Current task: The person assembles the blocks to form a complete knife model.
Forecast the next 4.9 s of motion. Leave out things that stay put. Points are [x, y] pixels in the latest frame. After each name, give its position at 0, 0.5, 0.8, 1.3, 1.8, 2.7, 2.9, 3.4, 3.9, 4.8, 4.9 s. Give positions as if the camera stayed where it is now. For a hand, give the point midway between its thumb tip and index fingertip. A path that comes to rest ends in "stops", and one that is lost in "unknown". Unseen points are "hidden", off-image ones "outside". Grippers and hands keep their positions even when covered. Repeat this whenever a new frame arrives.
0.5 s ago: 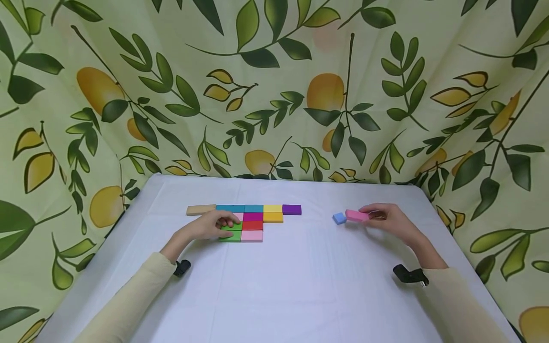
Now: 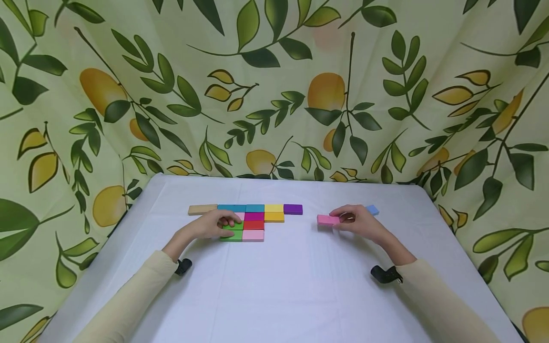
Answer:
pink rectangular block: [329, 221] [304, 224] [292, 225] [279, 227] [276, 228] stops
small light blue square block: [341, 218] [341, 218] [341, 218] [341, 218] [341, 218] [341, 218] [341, 218] [338, 219] [336, 220] [290, 218] [290, 218]
right hand: [336, 224] [311, 227] [298, 228] [285, 230] [281, 231] [283, 229] [282, 229] [311, 217] [340, 224] [293, 222] [294, 222]

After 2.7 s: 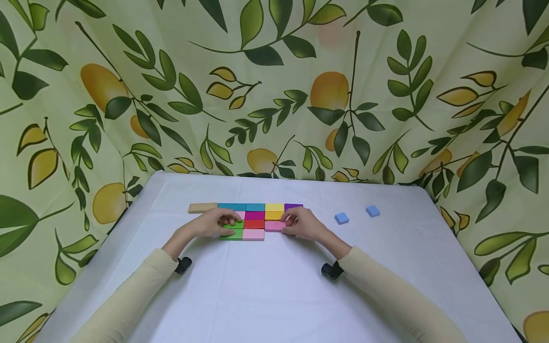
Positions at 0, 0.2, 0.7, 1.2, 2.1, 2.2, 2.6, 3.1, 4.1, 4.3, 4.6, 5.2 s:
small light blue square block: [341, 218] [341, 218] [339, 220] [337, 221] [291, 218] stops
right hand: [284, 229] [283, 228] [312, 217] [341, 225] [294, 222] [294, 222] [294, 222] [293, 219] [386, 211] [393, 208] [385, 210] [367, 216]

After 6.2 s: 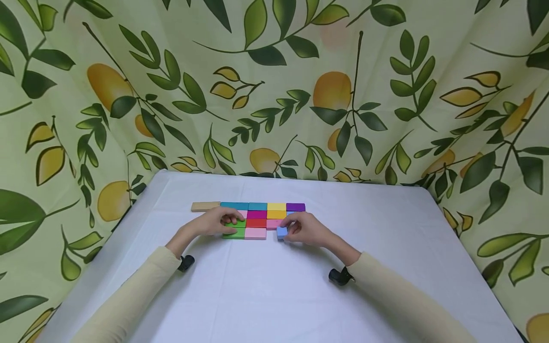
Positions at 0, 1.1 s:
small light blue square block: [282, 233] [271, 236]
right hand: [285, 236] [273, 241]

